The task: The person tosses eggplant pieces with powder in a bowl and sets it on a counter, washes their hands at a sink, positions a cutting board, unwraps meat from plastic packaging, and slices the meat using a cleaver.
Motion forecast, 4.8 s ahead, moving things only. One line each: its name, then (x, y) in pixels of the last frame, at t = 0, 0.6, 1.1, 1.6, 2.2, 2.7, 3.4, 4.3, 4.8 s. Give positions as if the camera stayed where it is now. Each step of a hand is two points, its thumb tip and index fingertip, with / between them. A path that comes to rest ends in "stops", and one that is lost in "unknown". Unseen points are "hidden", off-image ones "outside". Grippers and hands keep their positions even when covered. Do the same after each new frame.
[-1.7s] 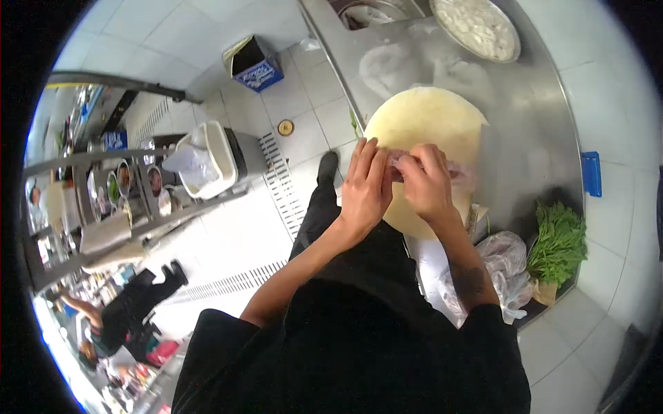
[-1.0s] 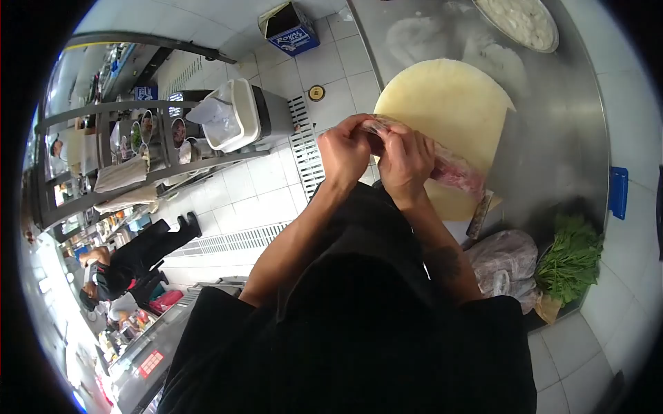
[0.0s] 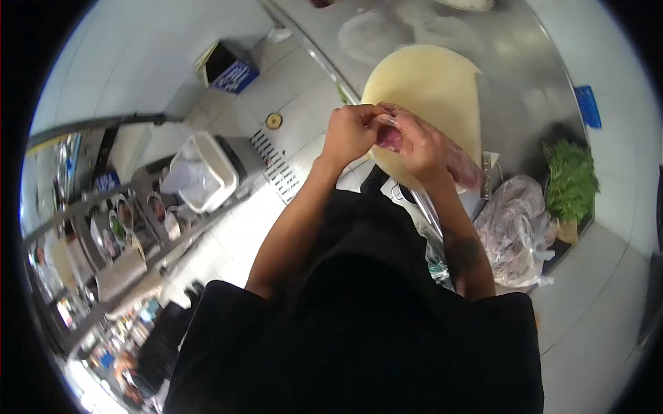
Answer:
long piece of raw meat: (435, 148) (435, 114) (442, 119) (465, 130) (469, 152) (471, 155) (477, 154) (483, 157) (495, 157)
clear plastic wrapper with purple label: (433, 146) (436, 115) (441, 116) (466, 128) (470, 150) (473, 155) (481, 154) (486, 159) (497, 159)
steel cleaver: (489, 124) (489, 124) (509, 133) (549, 172) (493, 206) (472, 221) (492, 228) (507, 228) (483, 225)
left hand: (385, 114)/(383, 115) (395, 103)/(383, 112) (413, 117)/(400, 123) (455, 149)/(437, 150) (469, 166)/(460, 168) (474, 165)/(464, 171) (486, 159)/(487, 153) (484, 181)/(487, 186) (507, 176)/(510, 180)
right hand: (399, 125)/(397, 116) (503, 158)/(514, 156) (507, 159)/(513, 158) (528, 189)/(524, 193) (460, 225)/(445, 226) (437, 235)/(417, 244) (462, 233)/(444, 239) (475, 224)/(459, 228) (448, 225)/(432, 226)

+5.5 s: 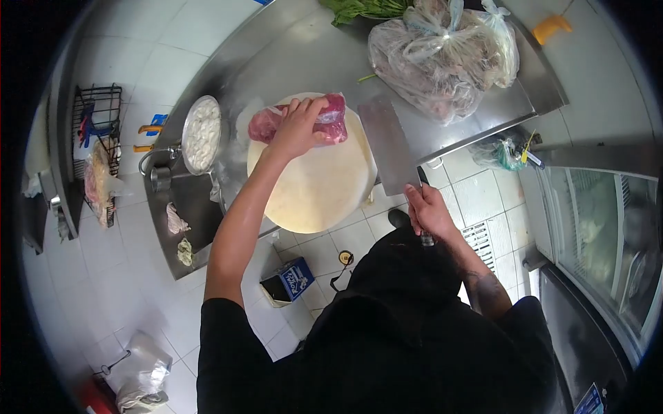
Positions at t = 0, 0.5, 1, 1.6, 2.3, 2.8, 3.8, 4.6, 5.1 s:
long piece of raw meat: (297, 120) (293, 133) (286, 150) (263, 176) (240, 143) (264, 152) (270, 162) (288, 176) (291, 174)
clear plastic wrapper with purple label: (299, 120) (293, 135) (284, 153) (240, 181) (215, 158) (253, 159) (261, 155) (286, 175) (288, 173)
steel cleaver: (390, 149) (381, 102) (348, 90) (337, 105) stops
left hand: (330, 127)/(324, 104) (315, 158)/(323, 151) (309, 169)/(309, 168) (238, 181)/(235, 192) (219, 189)/(222, 184) (254, 188)/(251, 181) (232, 148)/(241, 150) (260, 145)/(253, 143) (267, 147)/(265, 147)
right hand: (408, 184)/(409, 201) (401, 135)/(410, 141) (373, 114)/(377, 105) (296, 166)/(290, 175) (276, 172)/(269, 164) (303, 177)/(287, 174) (255, 126)/(238, 110) (269, 145)/(265, 126) (274, 142)/(269, 125)

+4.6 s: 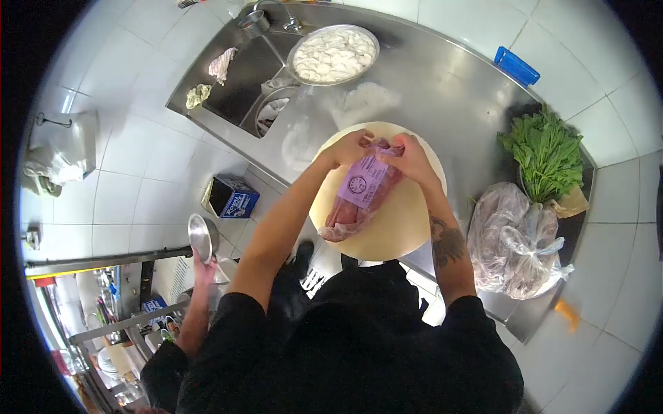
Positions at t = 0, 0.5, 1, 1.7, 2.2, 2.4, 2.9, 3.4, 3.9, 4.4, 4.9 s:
long piece of raw meat: (362, 189) (366, 192) (373, 187) (362, 189) (356, 196) (358, 193) (365, 185) (368, 188) (380, 194) (367, 205) (350, 211)
clear plastic wrapper with purple label: (360, 186) (365, 189) (359, 192) (340, 202) (332, 213) (333, 217) (326, 222) (318, 228) (310, 216) (293, 215) (286, 209)
steel cleaver: (447, 203) (447, 203) (447, 203) (447, 203) (447, 203) (447, 203) (447, 203) (447, 203) (447, 203) (462, 200) (393, 199)
left hand: (374, 146)/(370, 134) (375, 153)/(374, 150) (354, 196)/(360, 161) (314, 154)/(328, 149) (311, 192)/(309, 193) (312, 211)/(311, 217) (332, 218)/(309, 184) (375, 211)/(354, 170) (367, 228)/(381, 179) (349, 234)/(364, 185) (339, 234)/(342, 185)
right hand: (381, 157)/(393, 139) (386, 161)/(396, 143) (360, 203)/(363, 195) (418, 153)/(425, 139) (365, 163)/(378, 145) (364, 163)/(378, 148) (389, 159)/(398, 154) (370, 154)/(393, 143) (449, 218)/(458, 217) (460, 222)/(471, 215) (408, 237)/(415, 227)

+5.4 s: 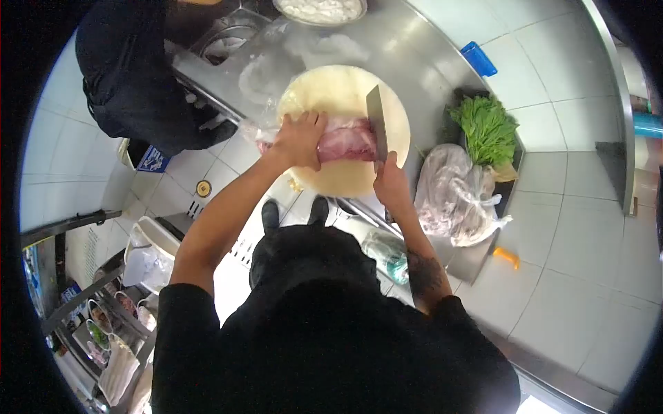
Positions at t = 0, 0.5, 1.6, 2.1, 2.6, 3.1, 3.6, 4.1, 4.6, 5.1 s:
steel cleaver: (377, 124) (380, 124) (409, 107) (411, 111) (410, 106) (424, 93) (428, 91) (434, 76) (471, 67) (388, 166)
small meat end slice: hidden (394, 144) (429, 116) stops
left hand: (314, 171)/(323, 120) (317, 169)/(324, 119) (317, 168)/(325, 119) (319, 161)/(327, 112) (319, 161)/(327, 113) (321, 158)/(328, 109) (321, 163)/(328, 115) stops
right hand: (381, 165)/(391, 156) (382, 163)/(389, 157) (405, 145)/(411, 142) (413, 131)/(420, 129) (411, 137)/(416, 131) (420, 122)/(428, 119) (424, 125)/(430, 122) (429, 115)/(438, 114) (461, 104)/(465, 113) (388, 191)/(395, 186)

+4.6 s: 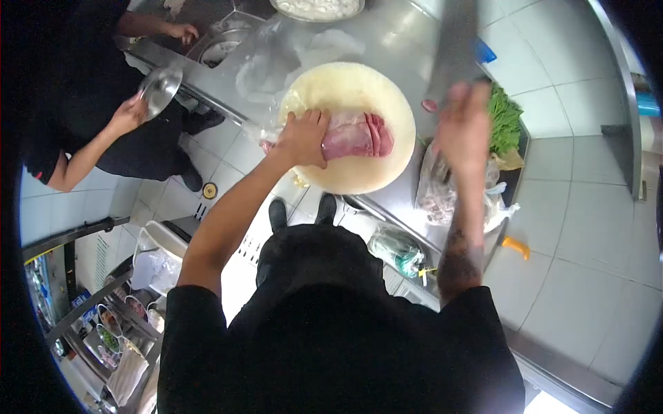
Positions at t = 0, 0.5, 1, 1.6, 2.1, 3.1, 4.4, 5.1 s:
steel cleaver: (456, 43) (382, 153) (442, 139) (411, 134) (396, 104) (423, 114) (376, 141) (527, 77)
left hand: (321, 158)/(324, 109) (322, 162)/(327, 113) (319, 167)/(328, 115) (320, 162)/(322, 115) (321, 165)/(321, 119) (321, 161)/(321, 117) (323, 164)/(322, 121) (322, 165)/(322, 124)
right hand: (454, 87)/(460, 96) (389, 183)/(397, 177) (449, 190)/(454, 190) (428, 178)/(435, 170) (405, 147)/(413, 137) (431, 158)/(438, 155) (381, 180)/(390, 162) (473, 131)/(488, 129)

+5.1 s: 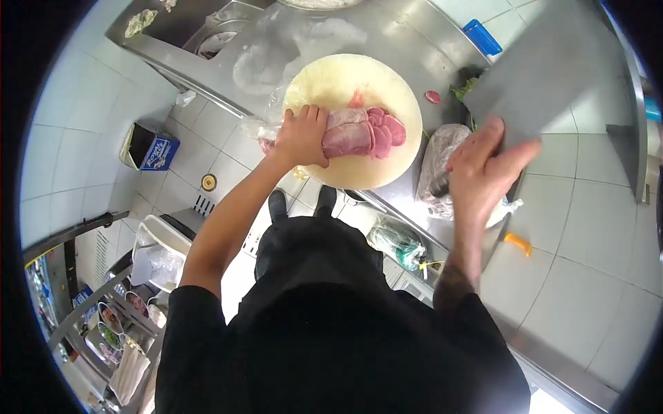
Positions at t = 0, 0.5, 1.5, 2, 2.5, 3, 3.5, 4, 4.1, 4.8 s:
steel cleaver: (539, 72) (531, 83) (383, 145) (501, 112) (451, 84) (468, 71) (486, 64) (483, 79) (464, 97) (382, 119)
right hand: (481, 126)/(496, 124) (452, 136)/(460, 138) (386, 176)/(393, 171) (471, 171)/(485, 170) (427, 156)/(441, 144) (435, 138)/(451, 129) (455, 121)/(469, 120) (439, 151)/(458, 141) (415, 160)/(433, 151) (392, 161)/(405, 134)

